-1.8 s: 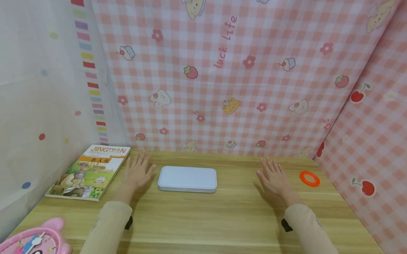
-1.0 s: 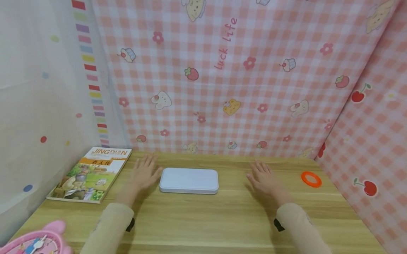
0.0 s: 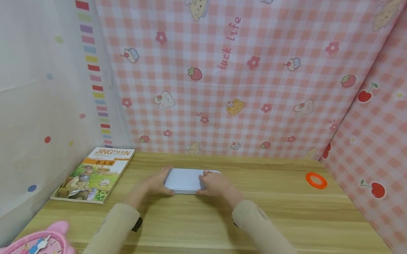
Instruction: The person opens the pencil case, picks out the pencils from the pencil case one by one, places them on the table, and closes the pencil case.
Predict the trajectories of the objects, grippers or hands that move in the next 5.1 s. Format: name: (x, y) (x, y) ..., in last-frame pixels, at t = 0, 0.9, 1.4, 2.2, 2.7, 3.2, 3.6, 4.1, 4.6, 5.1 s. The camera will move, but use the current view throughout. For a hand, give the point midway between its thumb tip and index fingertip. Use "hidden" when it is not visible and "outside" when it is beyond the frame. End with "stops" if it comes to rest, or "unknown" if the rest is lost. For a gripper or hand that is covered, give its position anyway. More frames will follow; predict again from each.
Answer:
right hand: (197, 184) (197, 189) (198, 187) (211, 176) (212, 168) (214, 159) (216, 165) (215, 166) (216, 164) (207, 171)

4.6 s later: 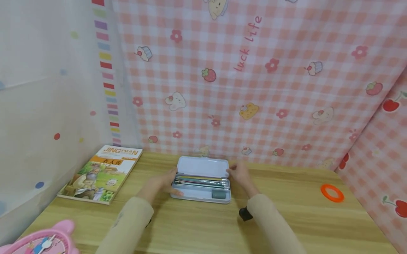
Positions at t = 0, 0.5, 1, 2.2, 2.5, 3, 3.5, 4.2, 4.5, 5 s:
yellow pencil: (201, 177) (201, 177) (200, 177) (253, 177) (255, 177) (254, 176) (254, 177) (257, 177) stops
right hand: (225, 169) (216, 176) (214, 177) (264, 178) (266, 177) (264, 176) (263, 178) (226, 179) (214, 183) (215, 181)

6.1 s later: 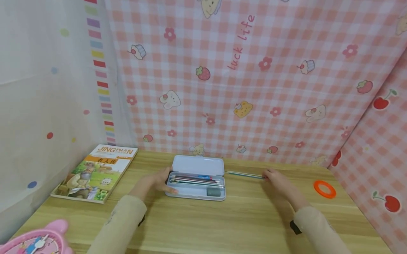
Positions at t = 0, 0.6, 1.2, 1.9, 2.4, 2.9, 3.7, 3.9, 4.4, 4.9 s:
black pencil: hidden hidden hidden hidden hidden (195, 179) (219, 173) (230, 173) (251, 177) (252, 180)
right hand: (260, 176) (263, 178) (261, 177) (236, 175) (210, 179) (207, 178) (232, 173) (241, 173) (261, 180) (262, 180)

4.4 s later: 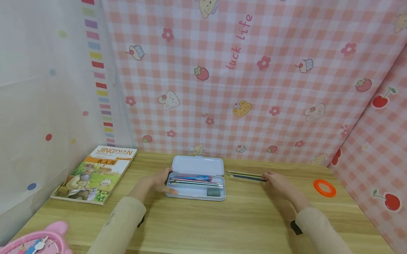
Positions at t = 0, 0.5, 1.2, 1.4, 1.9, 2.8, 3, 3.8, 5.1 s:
green striped pencil: hidden hidden hidden hidden hidden (194, 182) (194, 181) (213, 175) (252, 182)
right hand: (261, 179) (261, 179) (260, 179) (260, 179) (239, 177) (207, 181) (207, 181) (224, 174) (258, 180)

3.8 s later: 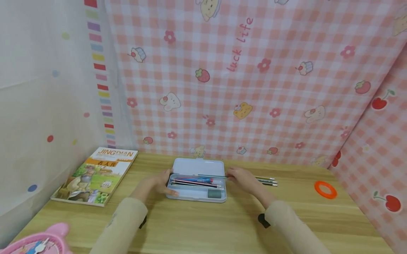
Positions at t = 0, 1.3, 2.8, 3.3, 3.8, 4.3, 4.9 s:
green striped pencil: (214, 176) (253, 183) stops
red striped pencil: (197, 184) (197, 184) (197, 184) (197, 184) (195, 183) (195, 180) (214, 177)
right hand: (225, 176) (258, 182) (255, 180) (233, 175) (208, 182) (208, 180) (228, 175)

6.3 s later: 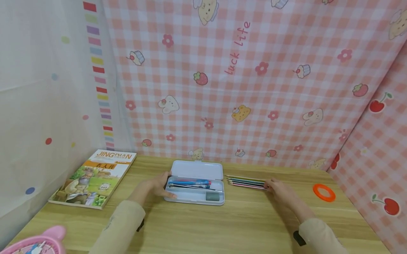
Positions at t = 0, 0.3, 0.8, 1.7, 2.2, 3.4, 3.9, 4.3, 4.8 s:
green striped pencil: (191, 187) (191, 187) (191, 187) (191, 187) (192, 186) (213, 181) (229, 181) (237, 184) (251, 188)
right hand: (262, 186) (261, 186) (260, 184) (235, 179) (208, 186) (226, 181) (241, 182) (251, 184) (260, 187)

